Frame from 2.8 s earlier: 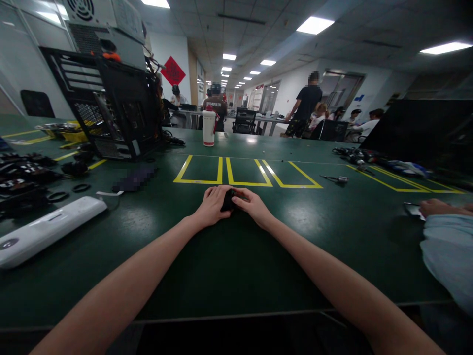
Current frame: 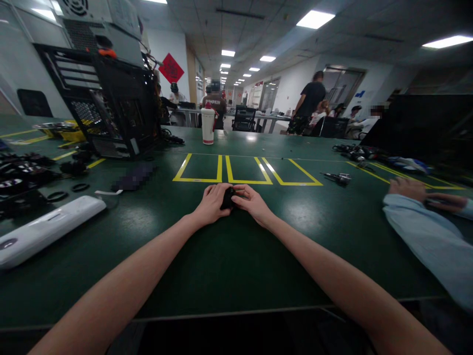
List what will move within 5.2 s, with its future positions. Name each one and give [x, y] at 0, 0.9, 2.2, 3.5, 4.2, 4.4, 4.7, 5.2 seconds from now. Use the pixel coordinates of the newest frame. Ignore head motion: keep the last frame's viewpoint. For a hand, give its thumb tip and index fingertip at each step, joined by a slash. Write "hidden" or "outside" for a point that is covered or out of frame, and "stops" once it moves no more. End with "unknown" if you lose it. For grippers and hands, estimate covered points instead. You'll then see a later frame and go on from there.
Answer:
small black plastic assembly: [228, 198] [228, 198] [228, 198] [229, 198] [228, 198] [227, 198] [228, 197] [227, 224]
left hand: [230, 208]/[233, 188] [230, 208]/[234, 188] [230, 208]/[233, 188] [230, 208]/[233, 188] [230, 209]/[233, 188] [230, 207]/[231, 187] [228, 205]/[227, 188] [234, 244]/[234, 206]
right hand: [234, 199]/[233, 190] [235, 201]/[235, 192] [235, 198]/[234, 192] [235, 198]/[234, 190] [235, 204]/[236, 194] [236, 205]/[236, 194] [235, 211]/[235, 194] [234, 233]/[233, 208]

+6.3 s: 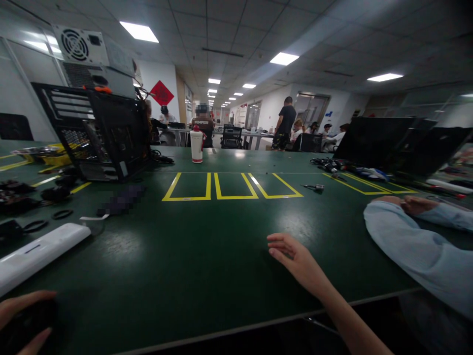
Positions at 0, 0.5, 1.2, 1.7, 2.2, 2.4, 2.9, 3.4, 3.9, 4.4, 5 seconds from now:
small black plastic assembly: hidden hidden [218, 237] [221, 213] [219, 215] stops
right hand: [271, 250]/[269, 240] [280, 257]/[275, 248] [224, 228]/[221, 224] [225, 209]/[223, 208] [225, 217]/[225, 209] [225, 219]/[223, 209] [225, 218]/[223, 211] [224, 221]/[224, 212] [224, 223]/[224, 211] [224, 218]/[224, 210] [224, 217]/[222, 210]

